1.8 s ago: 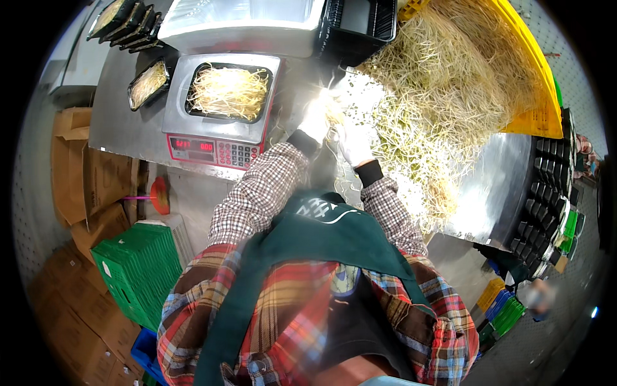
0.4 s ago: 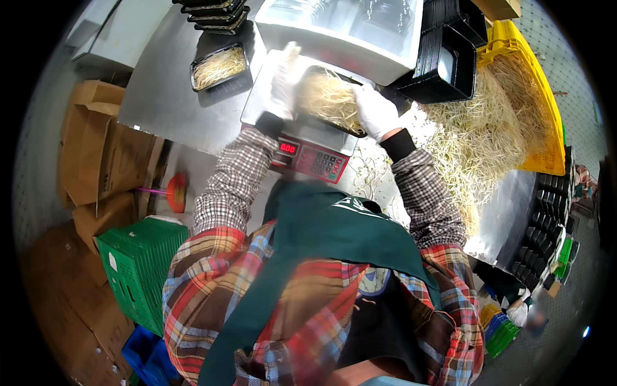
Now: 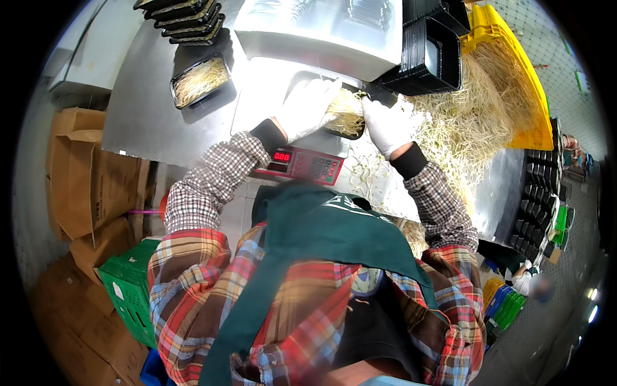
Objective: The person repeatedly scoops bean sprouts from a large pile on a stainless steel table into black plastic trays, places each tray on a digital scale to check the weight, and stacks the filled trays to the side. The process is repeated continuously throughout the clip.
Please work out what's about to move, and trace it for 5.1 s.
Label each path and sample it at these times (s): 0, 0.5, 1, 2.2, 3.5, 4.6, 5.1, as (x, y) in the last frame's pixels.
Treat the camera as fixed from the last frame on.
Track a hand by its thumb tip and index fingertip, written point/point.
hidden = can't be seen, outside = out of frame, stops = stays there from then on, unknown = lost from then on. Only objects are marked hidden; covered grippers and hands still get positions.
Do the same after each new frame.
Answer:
left hand: (333, 116)/(340, 83) (309, 88)/(340, 66) (327, 102)/(331, 81) (327, 107)/(332, 80) (239, 73)/(234, 52) (253, 40)/(274, 29) (284, 58)/(288, 43)
right hand: (371, 112)/(370, 108) (453, 61)/(461, 45) (334, 105)/(342, 89) (340, 109)/(345, 83) (371, 20)/(367, 14) (340, 59)/(330, 69) (339, 47)/(337, 41)

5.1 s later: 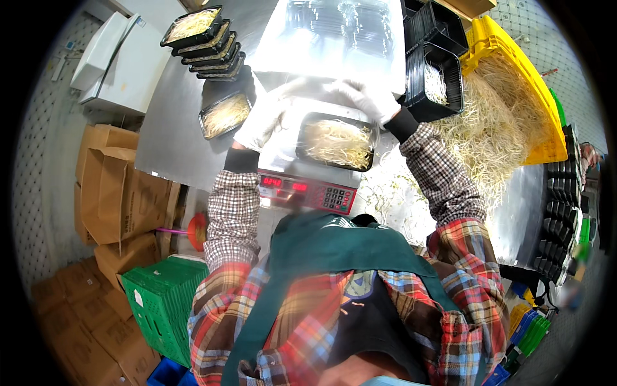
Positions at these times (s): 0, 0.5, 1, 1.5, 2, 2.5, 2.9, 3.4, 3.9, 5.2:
black plastic tray filled with bean sprouts: (335, 142) (335, 142) (343, 142) (341, 147) (341, 149) (341, 150) (333, 149) (332, 142) (316, 142) (224, 111)
clear plastic lid: (316, 101) (313, 99) (344, 140) (342, 145) (342, 147) (341, 149) (334, 148) (333, 142) (316, 141) (224, 109)
left hand: (292, 99)/(297, 83) (263, 111)/(264, 94) (338, 127)/(340, 101) (339, 135)/(334, 114) (336, 136)/(332, 114) (332, 140)/(330, 115) (314, 121)/(307, 111) (300, 143)/(298, 140) (283, 153)/(280, 149) (219, 94)/(209, 83)
right hand: (343, 84)/(342, 78) (366, 81)/(365, 63) (371, 123)/(372, 117) (368, 128)/(364, 129) (366, 131)/(363, 130) (363, 143)/(373, 138) (364, 152)/(370, 149) (361, 132)/(377, 119) (318, 110)/(323, 93) (375, 165)/(382, 154)

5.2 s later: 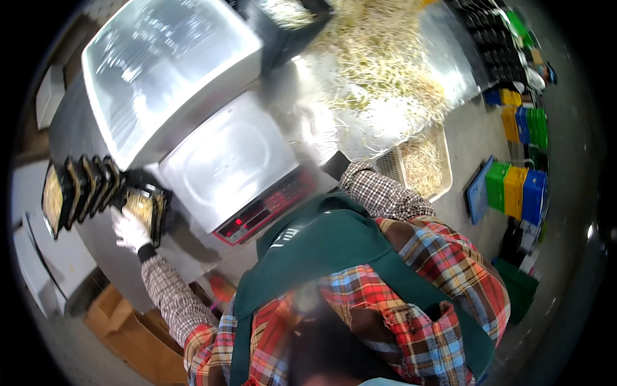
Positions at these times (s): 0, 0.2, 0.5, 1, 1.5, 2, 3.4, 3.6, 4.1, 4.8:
clump of bean sprout scraps: (410, 111) (410, 111) (430, 97) (413, 101) (433, 160) (433, 160) hidden hidden hidden hidden
large bunch of bean sprouts: hidden hidden hidden hidden hidden hidden (389, 13) (389, 13) (393, 3) (444, 17)
left hand: (125, 204)/(111, 205) (144, 171)/(117, 176) (323, 145)/(308, 100) (334, 130)/(321, 93) (343, 150)/(338, 106) (334, 150)/(332, 104) (390, 77)/(389, 53) (387, 22)/outside (388, 8)/outside (441, 18)/(427, 2)
right hand: (295, 129)/(292, 114) (314, 162)/(307, 146) (400, 107)/(417, 84) (425, 108)/(426, 94) (413, 160)/(425, 181) (417, 184)/(427, 182) (412, 63)/(423, 48) (394, 39)/(389, 44) (388, 15)/(383, 14) (438, 25)/(425, 19)

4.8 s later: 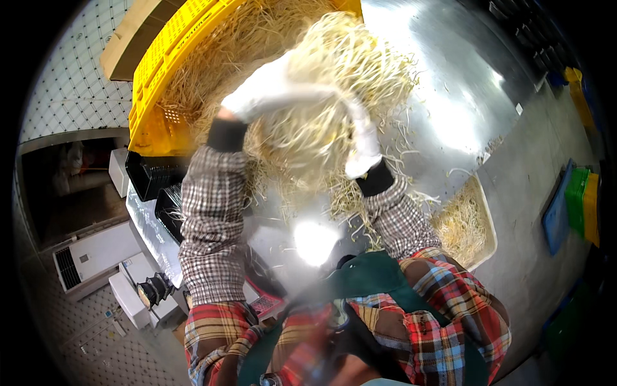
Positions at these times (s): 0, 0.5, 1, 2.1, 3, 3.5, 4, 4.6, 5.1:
large bunch of bean sprouts: (333, 87) (329, 175) (327, 184) stops
left hand: (326, 97)/(314, 61) (312, 165)/(298, 148) (307, 185)/(281, 166) (309, 183)/(287, 171) (320, 212)/(289, 194) (352, 222)/(314, 191) (349, 221)/(316, 190) (346, 221)/(315, 191) (344, 222)/(316, 191)
right hand: (343, 100)/(332, 91) (329, 190)/(339, 190) (372, 213)/(377, 215) (317, 158)/(317, 138) (367, 152)/(377, 125) (338, 178)/(334, 161) (365, 115)/(371, 93) (353, 174)/(355, 169) (363, 155)/(367, 139)

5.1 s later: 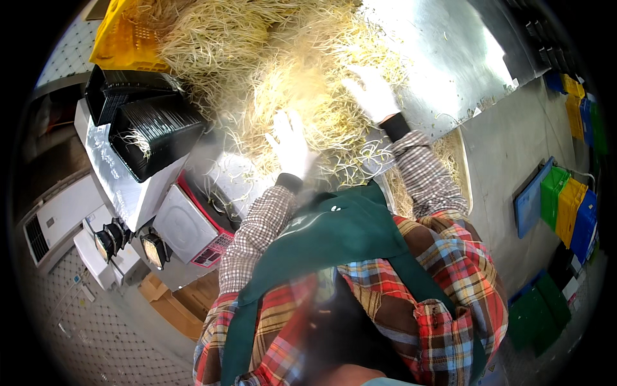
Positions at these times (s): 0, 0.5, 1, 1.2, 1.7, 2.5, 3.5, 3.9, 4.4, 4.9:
large bunch of bean sprouts: (307, 96) (307, 96) (265, 105) (279, 133) (305, 164) (309, 164) (320, 160) stops
handful of bean sprouts: hidden hidden hidden hidden hidden hidden (262, 83) (272, 99) (267, 109) (279, 106)
left hand: (317, 150)/(291, 110) (319, 166)/(294, 129) (267, 130)/(251, 92) (253, 152)/(233, 126) (283, 174)/(282, 157) (282, 162)/(283, 142) (255, 111)/(242, 88) (271, 126)/(249, 93) (259, 141)/(240, 105) (271, 137)/(260, 117)
right hand: (350, 78)/(356, 64) (351, 118)/(342, 82) (291, 116)/(261, 82) (314, 106)/(297, 85) (313, 152)/(309, 144) (301, 144)/(289, 128) (287, 76)/(255, 52) (294, 108)/(258, 70) (303, 113)/(257, 75) (303, 82)/(290, 77)

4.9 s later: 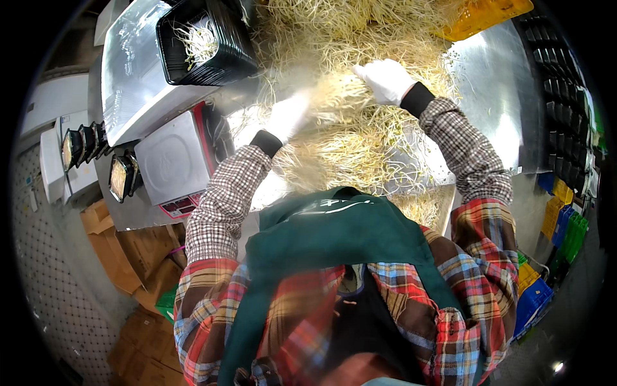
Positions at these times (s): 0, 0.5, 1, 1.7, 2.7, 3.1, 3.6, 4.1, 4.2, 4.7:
black plastic tray: (193, 41) (193, 41) (193, 41) (193, 41) (193, 41) (201, 37) (176, 33) (173, 131) (200, 129) (163, 158)
small tuft of bean sprouts: (200, 42) (200, 42) (200, 42) (200, 42) (200, 42) (200, 42) (171, 37) hidden hidden hidden
handful of bean sprouts: (337, 92) (296, 92) (312, 105) (328, 98) (296, 126) (290, 102) (293, 78) (271, 83) (262, 77) (179, 129)
left hand: (310, 115)/(311, 92) (271, 59)/(275, 61) (288, 118)/(280, 85) (275, 123)/(283, 110) (280, 125)/(282, 117) (178, 30)/(170, 17) (133, 24)/(136, 13) (173, 136)/(150, 107) (191, 137)/(174, 108) (176, 163)/(152, 146)
right hand: (373, 84)/(364, 73) (330, 105)/(311, 66) (337, 104)/(316, 65) (380, 76)/(376, 72) (297, 142)/(271, 97) (299, 122)/(285, 71) (309, 101)/(308, 57) (280, 91)/(255, 67) (241, 102)/(228, 88) (172, 158)/(150, 148)

